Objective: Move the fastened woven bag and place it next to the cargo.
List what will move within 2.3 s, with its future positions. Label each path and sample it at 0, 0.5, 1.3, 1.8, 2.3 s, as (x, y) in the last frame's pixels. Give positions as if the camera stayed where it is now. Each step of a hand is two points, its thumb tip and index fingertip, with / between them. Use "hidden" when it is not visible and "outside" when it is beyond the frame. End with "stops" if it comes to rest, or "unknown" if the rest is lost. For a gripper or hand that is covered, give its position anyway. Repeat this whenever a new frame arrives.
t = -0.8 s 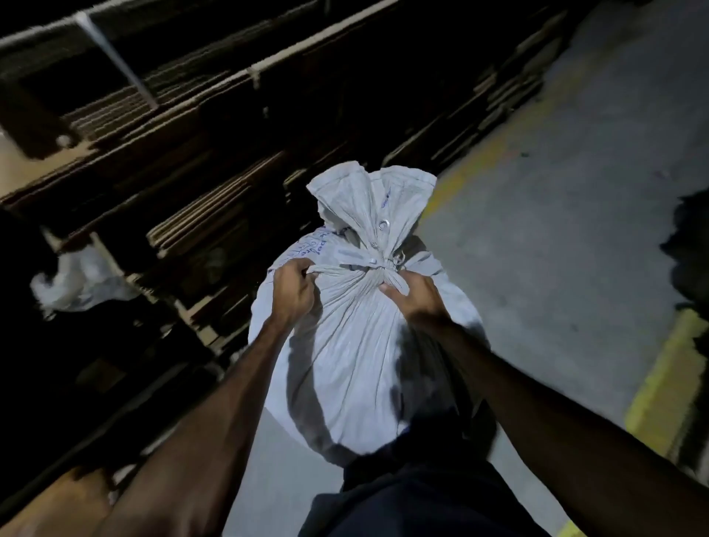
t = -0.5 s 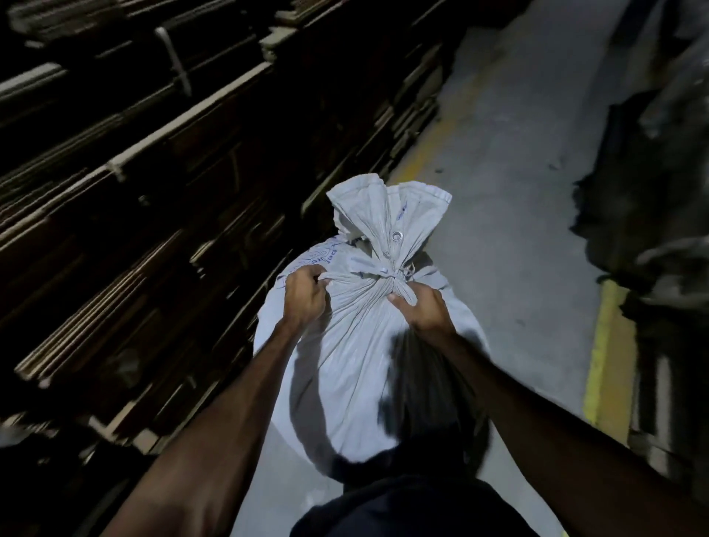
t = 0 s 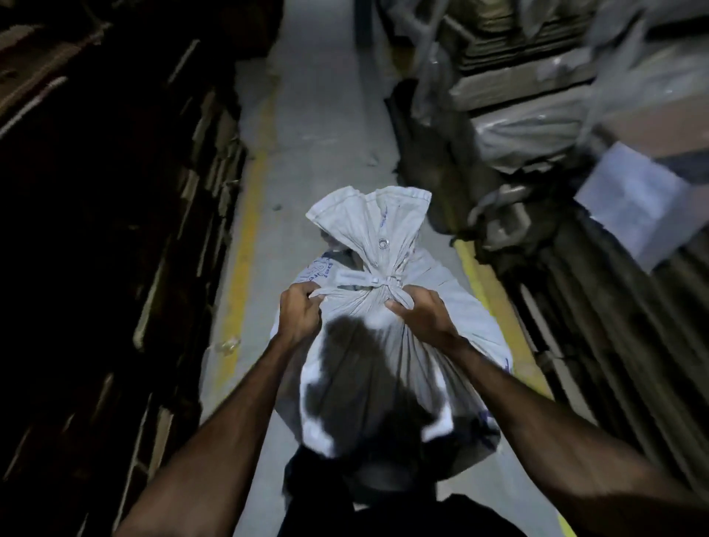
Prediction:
white tied woven bag: (385, 343) (419, 276) (460, 284) (475, 280) (476, 286)
left hand: (322, 299)/(316, 308) (403, 224)/(396, 227) unknown
right hand: (386, 302)/(392, 303) (448, 262)/(454, 273) (481, 282)/(483, 292) (500, 286)/(504, 290) (499, 286)/(505, 294)

